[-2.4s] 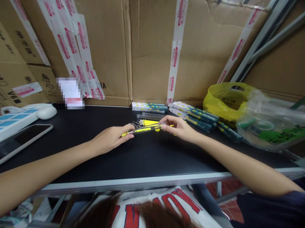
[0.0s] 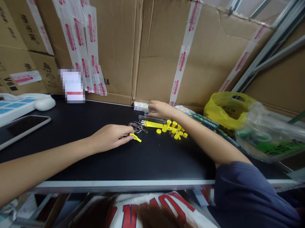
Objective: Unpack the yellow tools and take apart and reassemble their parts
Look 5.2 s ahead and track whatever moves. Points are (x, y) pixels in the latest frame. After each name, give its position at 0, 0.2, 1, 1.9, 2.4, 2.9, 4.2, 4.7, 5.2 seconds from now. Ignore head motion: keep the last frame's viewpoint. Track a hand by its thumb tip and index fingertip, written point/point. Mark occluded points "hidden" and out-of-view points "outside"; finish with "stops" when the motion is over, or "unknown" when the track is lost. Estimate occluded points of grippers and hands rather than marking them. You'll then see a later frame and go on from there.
yellow plastic rod with spring: (133, 136) (133, 136) (134, 136) (144, 140) (146, 136) (147, 133) (148, 138) (151, 140) (150, 139)
left hand: (133, 137)/(130, 138) (133, 137)/(130, 138) (134, 137)/(131, 138) (148, 142)/(149, 135) (146, 139)/(146, 136) (147, 136)/(145, 136) (146, 139)/(144, 138) (146, 142)/(146, 142) (145, 141)/(143, 141)
right hand: (149, 115)/(150, 113) (153, 127)/(155, 124) (152, 125)/(154, 121) (148, 145)/(149, 141) (153, 137)/(154, 139) (155, 135)/(152, 136) (153, 137)/(155, 145) (152, 137)/(158, 145) (150, 141)/(154, 144)

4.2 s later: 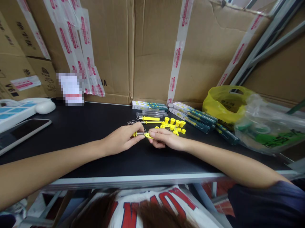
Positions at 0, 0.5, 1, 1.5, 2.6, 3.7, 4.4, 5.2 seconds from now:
yellow plastic rod with spring: (145, 135) (148, 136) (148, 136) (146, 137) (136, 137) (140, 137) (143, 125) (139, 137)
yellow ring cap: hidden hidden hidden hidden hidden (145, 140) (153, 131) (148, 137)
left hand: (143, 137)/(142, 135) (144, 139)/(144, 139) (142, 138)/(141, 139) (143, 139)/(141, 139) (143, 139)/(143, 137) (141, 139)/(145, 139) (134, 119)/(135, 117) (145, 141)/(149, 131)
right hand: (149, 134)/(152, 142) (149, 134)/(155, 142) (146, 138)/(151, 141) (146, 139)/(152, 140) (161, 122)/(162, 123) (149, 141)/(144, 130) (151, 136)/(152, 132) (147, 143)/(151, 141)

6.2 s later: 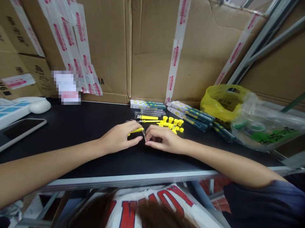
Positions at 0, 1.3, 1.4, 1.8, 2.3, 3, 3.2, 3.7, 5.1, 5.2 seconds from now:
yellow plastic rod with spring: (136, 131) (137, 141) (140, 144) (144, 143) (142, 136) (139, 137) (139, 137) (140, 138) (142, 140) (142, 140)
small metal hook: (144, 136) (148, 138) (149, 139) (147, 145) (145, 134) (146, 133) stops
left hand: (141, 137)/(142, 132) (143, 143)/(143, 143) (144, 146)/(144, 146) (144, 144)/(139, 146) (142, 137)/(140, 141) (141, 138)/(143, 130) (141, 137)/(145, 127) (141, 139)/(145, 128) (141, 141)/(138, 144) (141, 142)/(139, 144)
right hand: (147, 144)/(148, 143) (152, 128)/(152, 137) (150, 129)/(152, 139) (146, 135)/(153, 144) (145, 139)/(147, 136) (143, 140)/(149, 146) (143, 141)/(149, 147) (142, 140)/(147, 149) (143, 139)/(150, 148) (143, 139)/(149, 147)

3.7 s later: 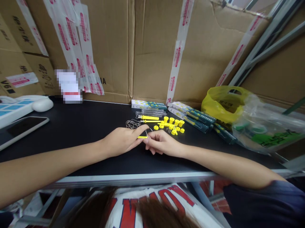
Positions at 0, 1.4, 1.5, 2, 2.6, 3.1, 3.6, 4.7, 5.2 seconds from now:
left hand: (142, 138)/(146, 128) (142, 140)/(139, 143) (142, 141)/(140, 143) (142, 141)/(139, 143) (142, 141)/(138, 143) (142, 139)/(137, 141) (141, 140)/(137, 141) (141, 138)/(138, 141) (146, 139)/(145, 147)
right hand: (143, 140)/(148, 149) (144, 138)/(150, 148) (144, 138)/(150, 147) (144, 145)/(151, 148) (144, 146)/(151, 152) (143, 146)/(152, 151) (143, 144)/(153, 149) (142, 142)/(152, 148) (146, 139)/(150, 150)

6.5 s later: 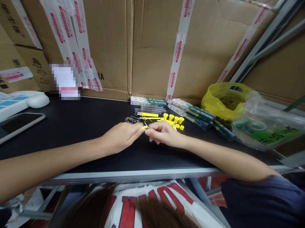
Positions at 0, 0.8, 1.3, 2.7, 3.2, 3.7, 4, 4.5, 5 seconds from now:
yellow plastic rod with spring: (143, 128) (119, 101) (134, 123) (140, 117) (138, 126) (139, 128) (138, 123) (138, 126) (139, 130)
yellow ring cap: hidden hidden hidden (136, 117) (141, 127) (146, 126) (154, 118) (165, 121) hidden
small metal hook: (147, 124) (146, 137) (137, 116) hidden hidden hidden hidden hidden hidden
left hand: (143, 129)/(139, 136) (127, 106)/(123, 113) (135, 125)/(131, 128) (135, 120)/(135, 117) (138, 129)/(139, 126) (138, 130)/(140, 128) (136, 125)/(137, 124) (137, 128)/(137, 127) (137, 131)/(139, 130)
right hand: (144, 134)/(152, 141) (146, 140)/(158, 145) (136, 122)/(143, 125) (148, 116)/(152, 123) (143, 128)/(146, 123) (145, 129)/(147, 124) (153, 119)/(155, 117) (162, 125)/(160, 124) (153, 125)/(154, 124)

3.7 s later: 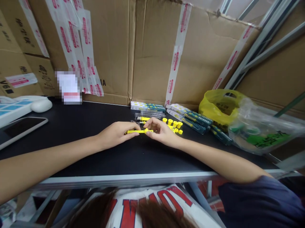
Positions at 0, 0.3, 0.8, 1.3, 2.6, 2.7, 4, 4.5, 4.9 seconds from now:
yellow plastic rod with spring: (139, 132) (138, 127) (139, 130) (139, 134) (149, 119) (149, 119) hidden hidden hidden
yellow ring cap: (146, 130) (154, 122) (164, 125) hidden hidden hidden hidden hidden hidden
long white and green product box: (148, 106) (148, 106) (148, 106) (148, 106) (148, 106) (148, 106) (147, 106) (143, 94) (150, 118)
left hand: (138, 134)/(140, 132) (137, 129)/(137, 128) (137, 132)/(138, 131) (138, 135)/(139, 134) (139, 141)/(138, 142) (139, 141)/(138, 142) (138, 141)/(139, 142) (135, 123)/(135, 119) (135, 120)/(136, 111)
right hand: (146, 133)/(147, 129) (152, 123)/(154, 121) (161, 130)/(160, 128) (153, 129)/(153, 128) (153, 116)/(154, 117) (153, 116)/(154, 116) (152, 110)/(148, 106) (156, 97)/(151, 92) (167, 121)/(162, 114)

